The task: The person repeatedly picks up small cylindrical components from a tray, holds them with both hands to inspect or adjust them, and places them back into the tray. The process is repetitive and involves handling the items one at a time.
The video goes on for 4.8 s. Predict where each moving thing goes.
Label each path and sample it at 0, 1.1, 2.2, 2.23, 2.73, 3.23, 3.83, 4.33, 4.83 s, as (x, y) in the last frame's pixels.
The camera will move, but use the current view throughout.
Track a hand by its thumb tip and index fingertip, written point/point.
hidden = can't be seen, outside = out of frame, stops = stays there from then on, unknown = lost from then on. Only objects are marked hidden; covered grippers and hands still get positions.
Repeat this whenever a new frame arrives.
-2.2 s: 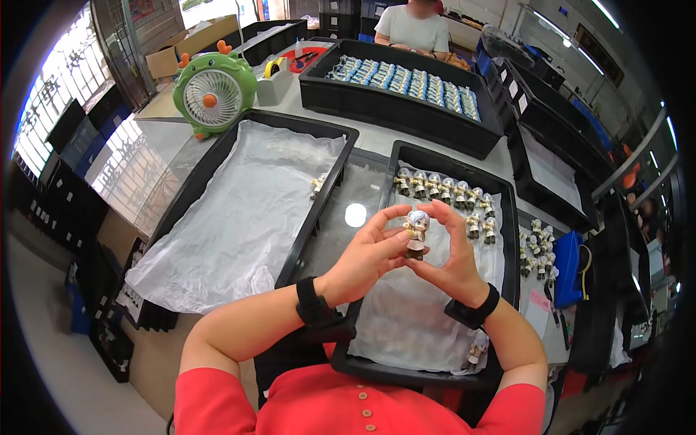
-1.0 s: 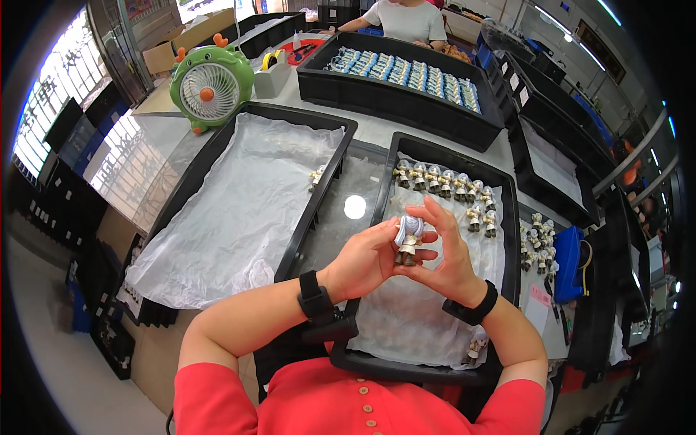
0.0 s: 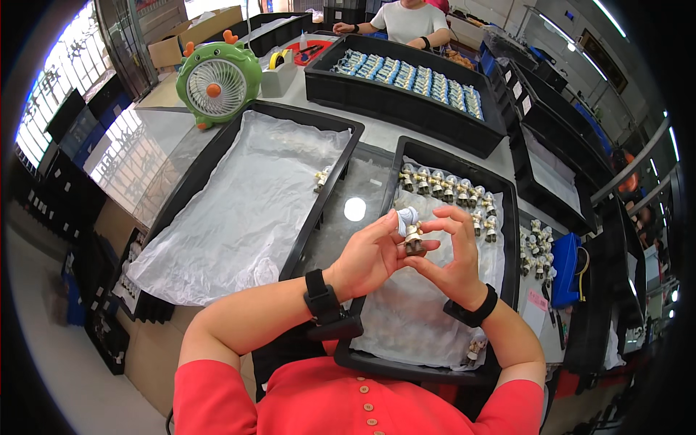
white-haired figurine: (410, 231) (415, 226) (420, 218) (420, 220) (419, 217) (426, 216) (425, 210) (297, 154) (309, 171)
left hand: (390, 207)/(422, 216) (392, 208)/(417, 205) (394, 206)/(415, 194) (394, 206)/(415, 194) (402, 215)/(411, 198) (412, 212)/(419, 193) (434, 199)/(425, 168) (304, 150)/(298, 145) (313, 173)/(308, 164)
right hand: (411, 257)/(432, 225) (418, 254)/(439, 237) (426, 243)/(438, 234) (426, 242)/(437, 233) (434, 236)/(432, 210) (438, 230)/(434, 204) (444, 231)/(449, 195) (438, 236)/(439, 206) (436, 242)/(435, 217)

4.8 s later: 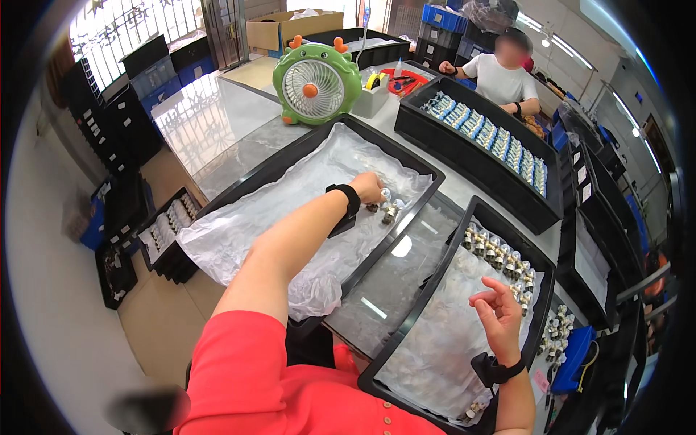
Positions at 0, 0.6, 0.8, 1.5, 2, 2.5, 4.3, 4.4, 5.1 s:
white-haired figurine: hidden hidden hidden hidden hidden (509, 285) (461, 295) stops
left hand: (382, 202)/(379, 192) (381, 205)/(376, 191) (389, 210)/(386, 195) (384, 202)/(379, 188) (381, 198)/(379, 182) (468, 349)/(474, 341) (465, 294)/(469, 279) (464, 294)/(468, 279) (461, 289)/(470, 276)
right hand: (478, 303)/(484, 280) (476, 303)/(479, 285) (473, 301)/(476, 286) (481, 297)/(482, 285) (499, 279)/(499, 271) (509, 297)/(510, 279) (450, 316)/(482, 273) (450, 316)/(482, 273) (452, 317)/(488, 272)

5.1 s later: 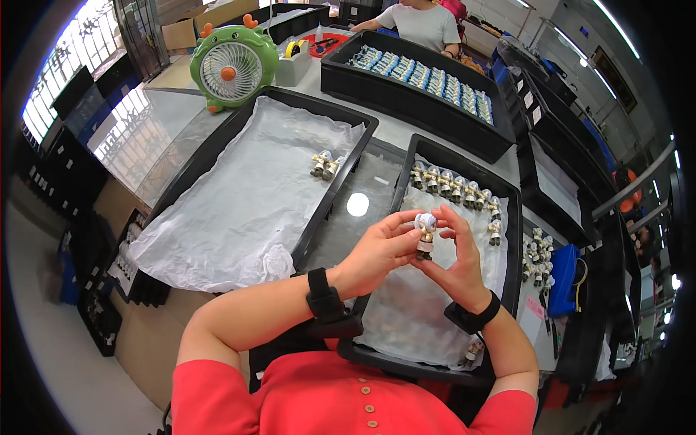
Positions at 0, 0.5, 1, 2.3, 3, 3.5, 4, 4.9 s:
left hand: (418, 229)/(426, 215) (419, 232)/(424, 214) (420, 233)/(423, 213) (425, 236)/(429, 215) (422, 236)/(428, 214) (422, 239)/(426, 209) (416, 233)/(426, 222) (417, 226)/(442, 234)
right hand: (418, 261)/(444, 205) (418, 261)/(441, 207) (417, 262)/(443, 204) (416, 262)/(449, 201) (417, 262)/(450, 200) (417, 263)/(452, 200) (416, 270)/(453, 205) (408, 283)/(444, 204)

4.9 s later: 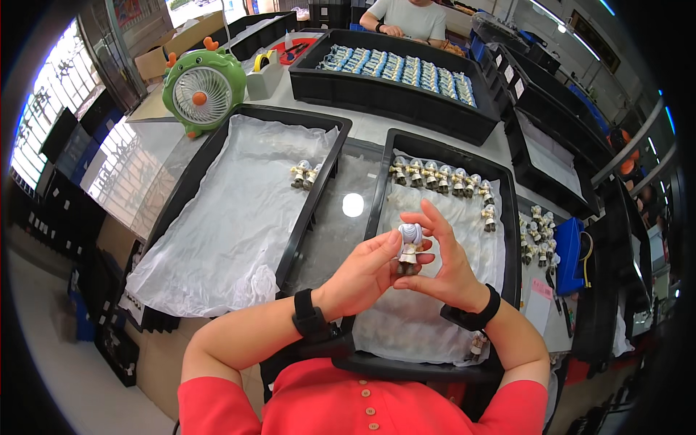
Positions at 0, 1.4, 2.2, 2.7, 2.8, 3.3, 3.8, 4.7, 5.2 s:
white-haired figurine: (409, 248) (403, 239) (413, 239) (379, 183) (327, 146) (284, 165) (287, 168) stops
left hand: (397, 228)/(427, 231) (386, 224)/(410, 215) (395, 224)/(416, 207) (376, 157)/(384, 150) (332, 127)/(334, 125) (290, 160)/(278, 154) (288, 165)/(286, 157) (396, 227)/(404, 216) (417, 252)/(422, 245)
right hand: (398, 286)/(422, 201) (404, 270)/(422, 255) (408, 271)/(428, 213) (417, 284)/(446, 204) (419, 281)/(447, 205) (422, 263)/(431, 217) (421, 258)/(424, 233) (473, 216)/(475, 196) (472, 211)/(476, 197)

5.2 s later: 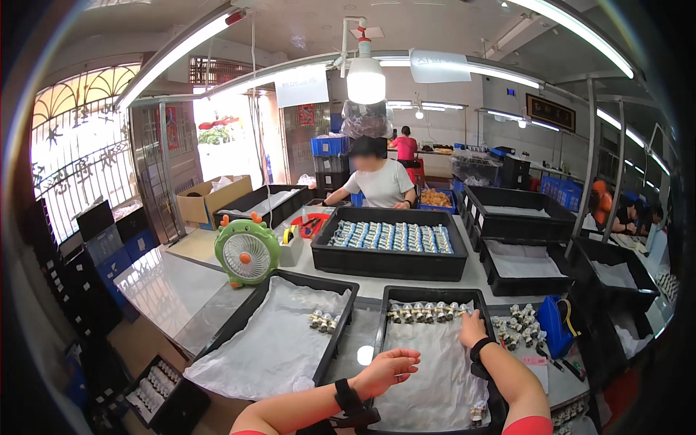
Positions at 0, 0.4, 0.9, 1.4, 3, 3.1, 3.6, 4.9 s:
left hand: (412, 359)/(416, 355) (414, 362)/(419, 359) (405, 351)/(409, 349) (401, 354)/(404, 353) (400, 347)/(406, 351) (399, 346)/(405, 349) (397, 347)/(404, 349) (394, 343)/(406, 340)
right hand: (463, 330)/(464, 319) (465, 335)/(468, 325) (408, 358)/(410, 339) (405, 370)/(404, 339) (405, 373)/(407, 334) stops

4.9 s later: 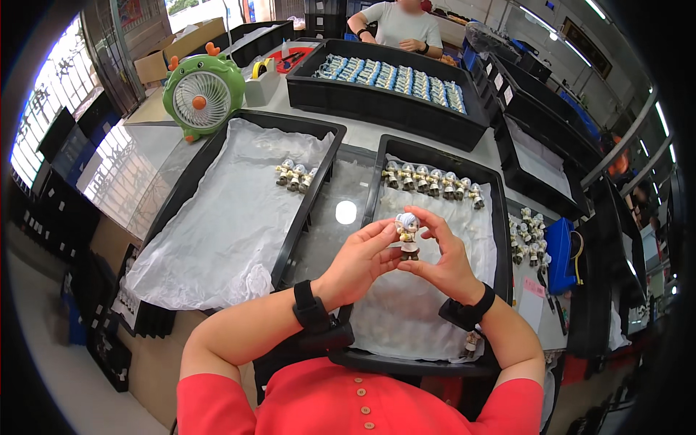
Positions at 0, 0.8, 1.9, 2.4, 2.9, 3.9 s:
white-haired figurine: (408, 236) (407, 238) (409, 252) (409, 246) (416, 238) (404, 229)
left hand: (391, 224)/(405, 220) (398, 230)/(404, 216) (406, 235)/(424, 229) (394, 224)/(420, 220) (402, 231)/(424, 223) (388, 233)/(401, 210)
right hand: (402, 266)/(413, 210) (403, 270)/(414, 210) (395, 277)/(417, 215) (395, 279)/(423, 204) (401, 272)/(426, 201) (412, 255)/(428, 230)

